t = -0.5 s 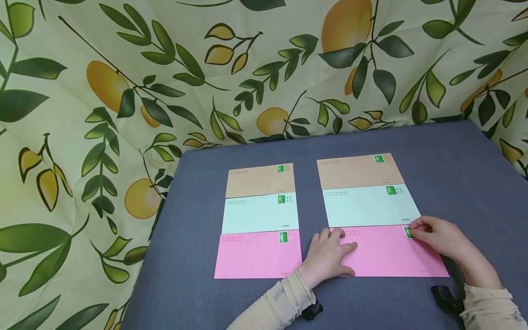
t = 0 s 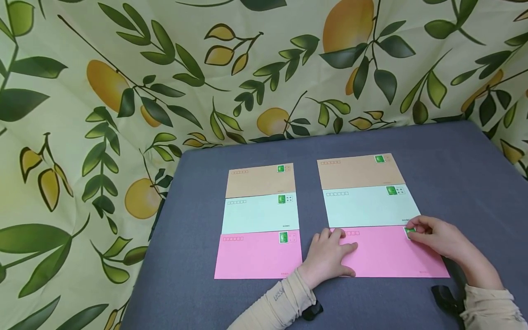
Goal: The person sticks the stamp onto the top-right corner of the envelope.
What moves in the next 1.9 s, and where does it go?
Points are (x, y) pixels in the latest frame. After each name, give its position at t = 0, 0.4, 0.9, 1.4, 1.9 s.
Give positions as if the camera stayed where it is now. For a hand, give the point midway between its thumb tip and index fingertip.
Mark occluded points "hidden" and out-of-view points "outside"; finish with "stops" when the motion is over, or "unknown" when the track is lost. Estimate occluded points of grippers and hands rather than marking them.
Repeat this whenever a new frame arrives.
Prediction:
right hand: (412, 234) (411, 235) (415, 234) (414, 232) (414, 214)

